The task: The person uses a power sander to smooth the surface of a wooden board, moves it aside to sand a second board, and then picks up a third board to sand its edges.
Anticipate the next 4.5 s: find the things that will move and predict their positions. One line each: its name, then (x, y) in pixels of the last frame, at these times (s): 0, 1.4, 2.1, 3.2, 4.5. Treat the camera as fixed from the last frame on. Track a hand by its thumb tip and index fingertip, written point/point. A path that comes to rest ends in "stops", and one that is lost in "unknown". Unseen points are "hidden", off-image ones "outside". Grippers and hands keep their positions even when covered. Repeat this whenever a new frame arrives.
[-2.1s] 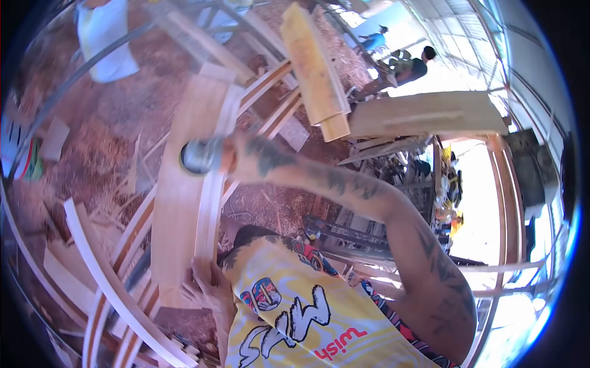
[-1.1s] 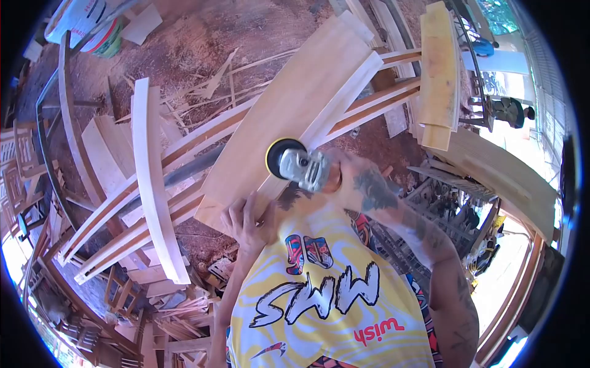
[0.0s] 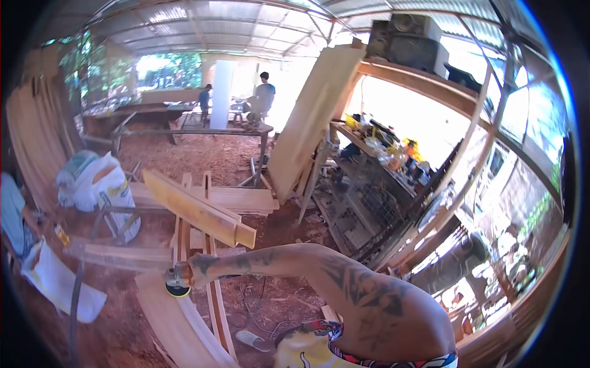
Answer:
power sander with yellow disc: (180, 279) (218, 334) (234, 355) (234, 354) (221, 281)
curved pale wooden board: (198, 327) (224, 355) (211, 336) (211, 341) (206, 335)
left hand: (255, 367)/outside (253, 367)/(245, 367) outside outside (229, 353)/(210, 352)
right hand: (199, 283)/(198, 277) (235, 333)/(233, 329) (227, 332)/(224, 326) (252, 352)/(243, 342) (227, 297)/(229, 299)

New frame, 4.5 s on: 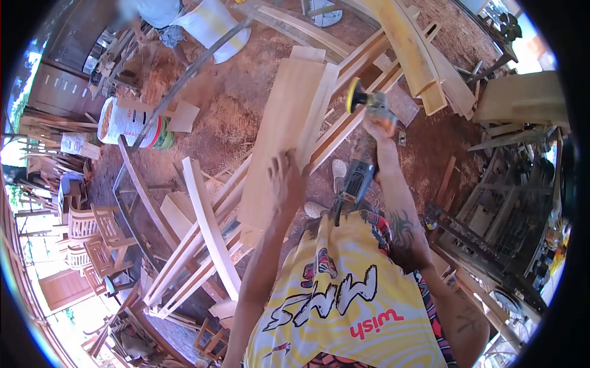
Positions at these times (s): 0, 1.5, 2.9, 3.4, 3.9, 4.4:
power sander with yellow disc: (374, 104) (319, 140) (328, 85) (285, 169) (315, 79) (320, 75)
curved pale wooden board: (309, 133) (276, 177) (275, 173) (274, 189) (274, 177) (274, 176)
left hand: (308, 165)/(294, 149) (270, 205)/(260, 199) (265, 210)/(250, 202) stops
right hand: (365, 122)/(363, 125) (326, 161)/(332, 141) (335, 106)/(348, 93) (294, 181)/(293, 159) (325, 98)/(332, 83) (330, 97)/(338, 83)

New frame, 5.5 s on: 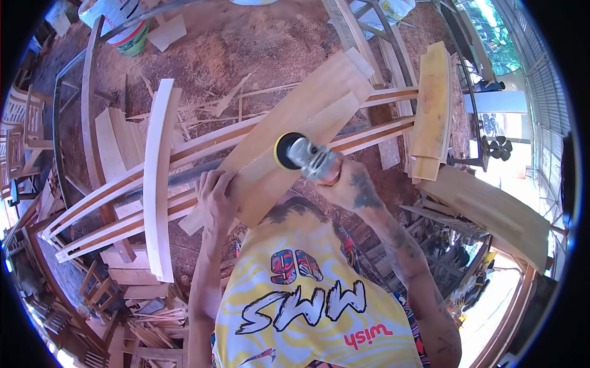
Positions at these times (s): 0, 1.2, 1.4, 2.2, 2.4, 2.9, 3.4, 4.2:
power sander with yellow disc: (310, 157) (349, 113) (351, 106) (316, 137) (268, 179) (334, 140) (413, 137) (334, 73)
curved pale wooden board: (278, 167) (286, 148) (293, 134) (272, 157) (271, 149) stops
left hand: (233, 180)/(232, 173) (234, 182)/(234, 179) (239, 183)/(234, 178) (233, 180)/(231, 178) (200, 176)/(200, 176) (336, 235)/(345, 209) (395, 193)/(383, 168) (320, 123)/(305, 99)
right hand: (317, 181)/(327, 160) (356, 131)/(361, 124) (353, 121)/(353, 103) (327, 157)/(331, 145) (290, 200)/(298, 186) (323, 159)/(319, 155) (409, 140)/(392, 138) (381, 213)/(378, 210)

